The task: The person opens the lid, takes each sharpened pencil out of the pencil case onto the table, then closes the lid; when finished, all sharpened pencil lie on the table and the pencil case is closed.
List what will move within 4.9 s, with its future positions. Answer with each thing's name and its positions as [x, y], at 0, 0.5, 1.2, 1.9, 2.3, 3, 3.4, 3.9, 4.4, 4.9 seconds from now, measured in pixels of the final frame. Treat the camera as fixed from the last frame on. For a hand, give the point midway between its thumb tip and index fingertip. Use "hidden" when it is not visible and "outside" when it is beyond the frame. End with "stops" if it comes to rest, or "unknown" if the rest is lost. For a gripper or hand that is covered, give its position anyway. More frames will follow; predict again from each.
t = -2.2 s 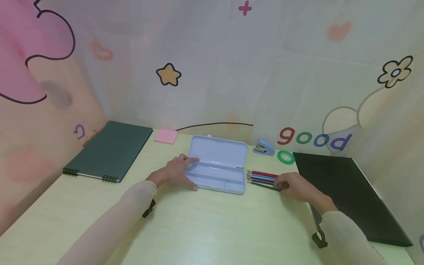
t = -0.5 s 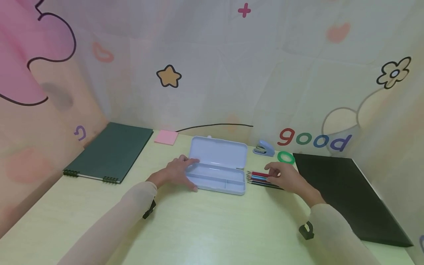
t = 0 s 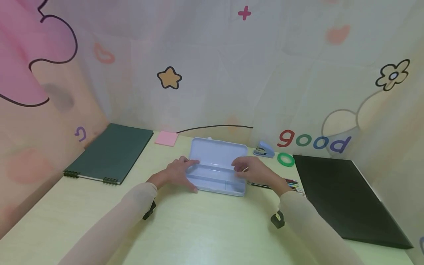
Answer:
black sharpened pencil: hidden hidden hidden [217, 178] [218, 177] [226, 174] [238, 174] [253, 178] [267, 184] [274, 190]
right hand: [234, 169] [216, 174] [211, 178] [212, 177] [214, 176] [220, 172] [231, 172] [244, 174] [257, 179] [266, 186]

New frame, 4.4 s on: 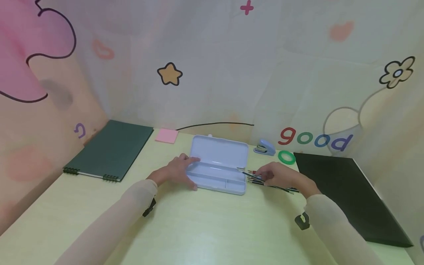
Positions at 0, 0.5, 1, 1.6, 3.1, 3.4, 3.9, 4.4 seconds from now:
black sharpened pencil: [268, 183] [275, 188] [277, 190] stops
right hand: [257, 177] [267, 184] [270, 186] [271, 186] [265, 164] [252, 149] [249, 141] [246, 151]

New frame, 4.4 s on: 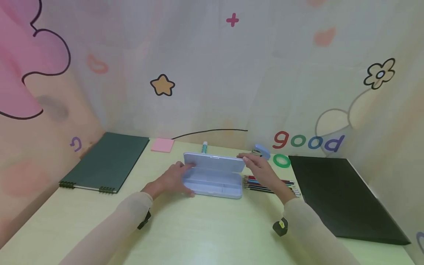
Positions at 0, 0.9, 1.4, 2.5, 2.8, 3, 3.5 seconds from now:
left hand: [199, 176] [185, 157] [207, 172] [208, 181] stops
right hand: [240, 156] [234, 171] [231, 180] [227, 189] stops

